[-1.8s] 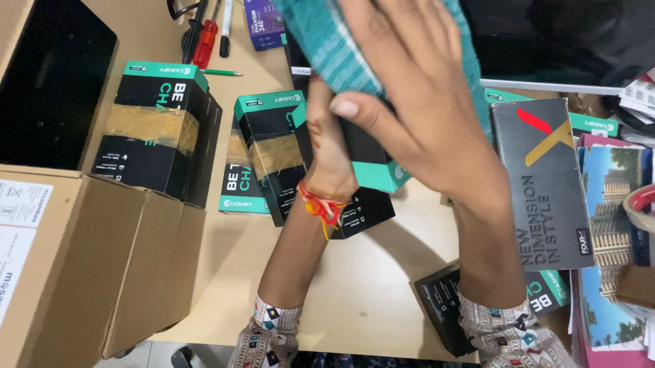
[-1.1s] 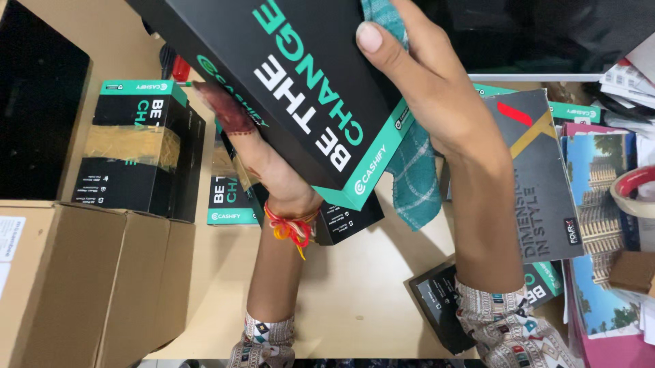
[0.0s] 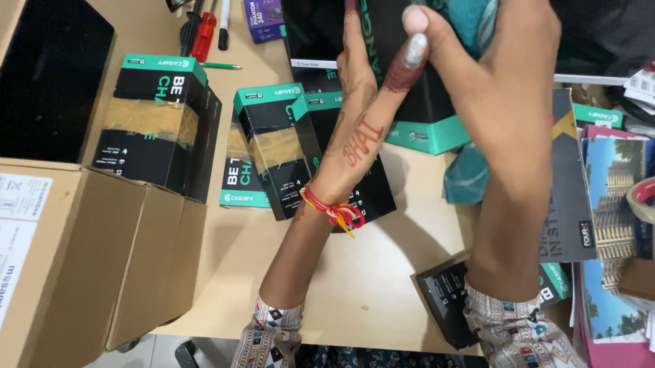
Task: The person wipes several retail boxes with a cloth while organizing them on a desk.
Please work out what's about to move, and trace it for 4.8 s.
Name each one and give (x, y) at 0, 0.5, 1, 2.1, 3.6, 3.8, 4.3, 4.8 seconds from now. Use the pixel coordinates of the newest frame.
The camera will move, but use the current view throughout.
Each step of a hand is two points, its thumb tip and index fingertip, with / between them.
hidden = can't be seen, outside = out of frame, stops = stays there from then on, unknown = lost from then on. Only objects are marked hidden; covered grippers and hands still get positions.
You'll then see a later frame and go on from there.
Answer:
teal checked cloth: (471, 112) (368, 78) (489, 166) (391, 184) stops
black and green Cashify box: (414, 72) (329, 73) (475, 85) (288, 44) (131, 103) stops
left hand: (407, 64)/(357, 3) (293, 53)/(339, 23) (436, 95)/(445, 37) (345, 83)/(290, 0) (208, 69)/(187, 27) (240, 65)/(227, 33) (234, 88)/(214, 59) (329, 105)/(308, 71)
right hand: (426, 28)/outside (370, 124)/(342, 56) outside (370, 32)/outside (317, 83)/(301, 15) (328, 83)/(315, 18) (338, 61)/(330, 7) (383, 103)/(386, 78)

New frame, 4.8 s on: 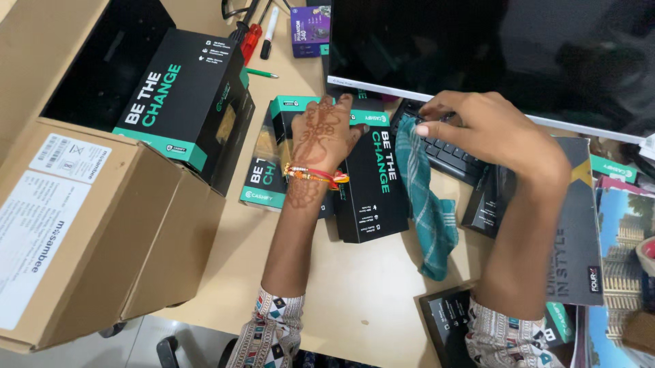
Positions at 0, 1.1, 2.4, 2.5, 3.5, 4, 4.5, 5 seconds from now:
teal checked cloth: (426, 199) (416, 154) (541, 133) (522, 122) (628, 123) (563, 184) (482, 162) (534, 158)
black and green Cashify box: (368, 179) (387, 186) (521, 107) (512, 108) (532, 145) (564, 102) (506, 87) (483, 105)
left hand: (364, 125)/(350, 91) (344, 120)/(332, 121) (456, 146)/(457, 60) (471, 140)/(453, 40) (487, 207)/(433, 35) (471, 173)/(414, 19) (365, 86)/(328, 7) (377, 80)/(373, 28)
right hand: (419, 132)/(424, 108) (407, 127)/(419, 129) (533, 90)/(600, 22) (474, 87)/(531, 15) (647, 86)/outside (610, 123)/outside (504, 71)/(510, 25) (483, 144)/(498, 64)

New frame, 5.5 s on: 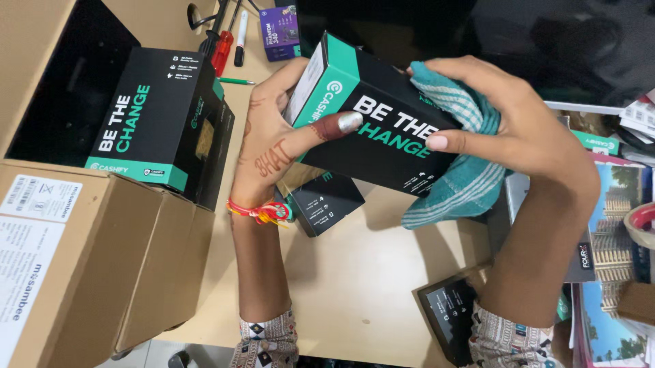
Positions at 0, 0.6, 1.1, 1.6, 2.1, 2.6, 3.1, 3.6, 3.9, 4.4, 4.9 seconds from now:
teal checked cloth: (461, 153) (440, 142) (500, 135) (487, 120) (536, 128) (576, 57) (437, 155) (446, 130) (511, 90) (351, 112) (514, 205)
black and green Cashify box: (379, 123) (351, 130) (390, 101) (416, 62) (458, 109) (458, 118) (350, 85) (353, 75) (429, 103) (360, 145) (506, 145)
left hand: (353, 122)/(340, 76) (306, 145)/(304, 101) (316, 91)/(320, 67) (297, 62)/(322, 49) (327, 114)/(364, 119) (416, 119)/(432, 88) (306, 88)/(340, 63) (284, 63)/(318, 36) (367, 76)/(388, 51) (301, 105)/(317, 56) (436, 120)/(445, 74)
right hand: (431, 147)/(424, 72) (404, 160)/(392, 89) (484, 87)/(507, 10) (538, 32)/outside (586, 34)/(582, 20) (539, 38)/(569, 9) (409, 87)/(416, 31) (454, 58)/(457, 30) (485, 55)/outside (363, 148)/(343, 58) (612, 36)/(588, 10)

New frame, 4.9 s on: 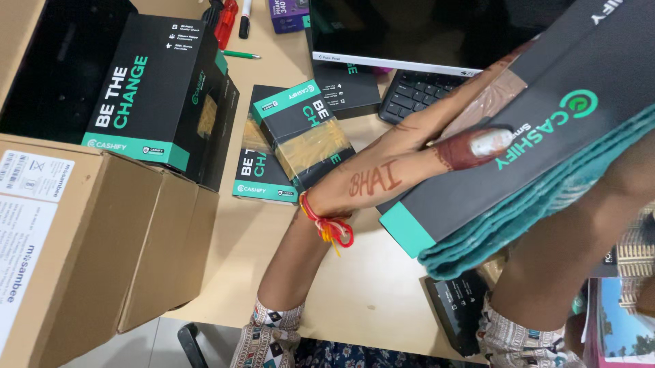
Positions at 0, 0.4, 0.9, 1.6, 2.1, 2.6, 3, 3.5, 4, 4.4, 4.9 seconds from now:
teal checked cloth: (537, 199) (482, 172) (453, 155) (492, 136) (465, 174) hidden (506, 164) (354, 197) stops
black and green Cashify box: (532, 133) (454, 88) (398, 67) (413, 75) (457, 91) (364, 91) (474, 107) (296, 62) (169, 88) (175, 72) (255, 61)
black box tray with white interior: hidden hidden hidden hidden hidden hidden hidden hidden (272, 83) (277, 109) (307, 152)
left hand: (456, 102)/(467, 52) (416, 82)/(434, 56) (301, 46)/(296, 2) (400, 73)/outside (423, 72)/(441, 43) (316, 45)/(362, 17) (395, 85)/(420, 47) (335, 95)/(272, 14) (245, 65)/(180, 7) (235, 69)/(153, 13) (316, 66)/outside
right hand: outside (584, 12)/outside (497, 9)/outside (493, 87)/(522, 27) (567, 14)/outside (395, 86)/outside (617, 20)/outside (390, 115)/(385, 75) (366, 121)/(357, 76) (328, 156)/(316, 115) (331, 142)/(316, 115)

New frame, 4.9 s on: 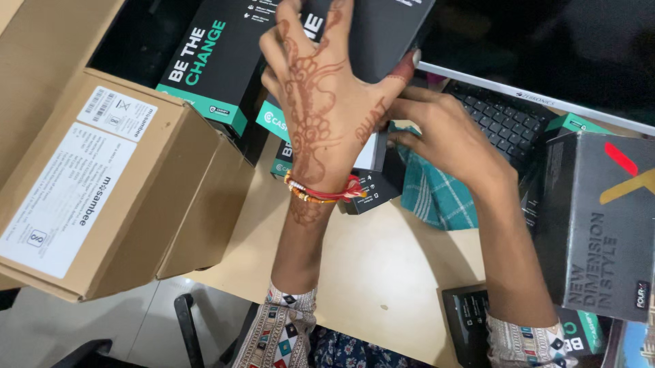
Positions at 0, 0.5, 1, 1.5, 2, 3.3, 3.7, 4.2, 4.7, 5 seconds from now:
black and green Cashify box: (353, 51) (374, 68) (384, 78) (364, 65) (431, 83) (476, 112) (488, 111) (518, 60) (454, 42) (304, 17)
black box tray with white interior: (370, 148) (395, 154) (346, 146) (449, 89) (483, 101) (516, 125) (531, 139) hidden hidden hidden
left hand: (408, 66)/outside (348, 19)/outside (384, 40)/(365, 2) (357, 30)/outside (415, 19)/(450, 17) (477, 58)/(471, 11) (499, 88)/outside (495, 151)/(470, 10) (412, 155)/(376, 18) (331, 80)/outside
right hand: (392, 143)/(384, 115) (401, 136)/(413, 90) (381, 131)/(390, 71) (471, 87)/(515, 21) (470, 76)/(510, 26) (519, 94)/(559, 7) (546, 92)/outside (552, 67)/(545, 34) (552, 35)/(534, 11) outside

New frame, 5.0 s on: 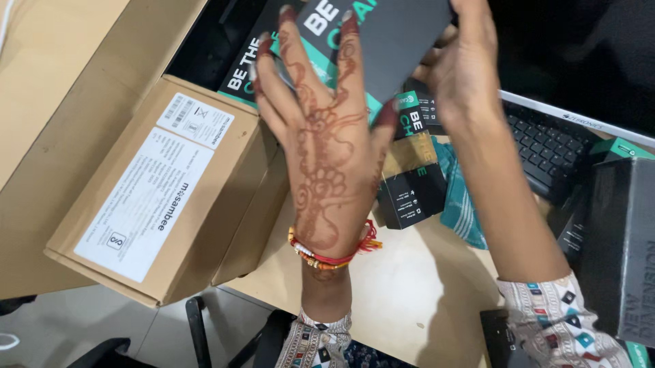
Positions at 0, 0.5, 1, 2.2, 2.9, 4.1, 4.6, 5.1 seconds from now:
teal checked cloth: (461, 199) (461, 199) (461, 199) (461, 199) (487, 203) (487, 133) (490, 118) (634, 145)
black and green Cashify box: (368, 41) (250, 49) (238, 62) (273, 60) stops
Cashify box wrapped with brown tape: (407, 158) (407, 158) (407, 158) (407, 158) (427, 184) (471, 177) (476, 178) (614, 151)
left hand: (397, 106)/(355, 17) (379, 88)/(342, 29) (352, 77)/(314, 26) (463, 137)/(460, 84) (400, 148)/(379, 110) (450, 182)/(436, 142) (454, 200)/(429, 154) (476, 174)/(479, 117)
right hand: outside (327, 13)/outside (323, 34)/(323, 17) (503, 119)/(494, 113) (491, 224)/(493, 187) (453, 144)/(486, 119) (460, 121)/(485, 123) (644, 99)/(581, 106)

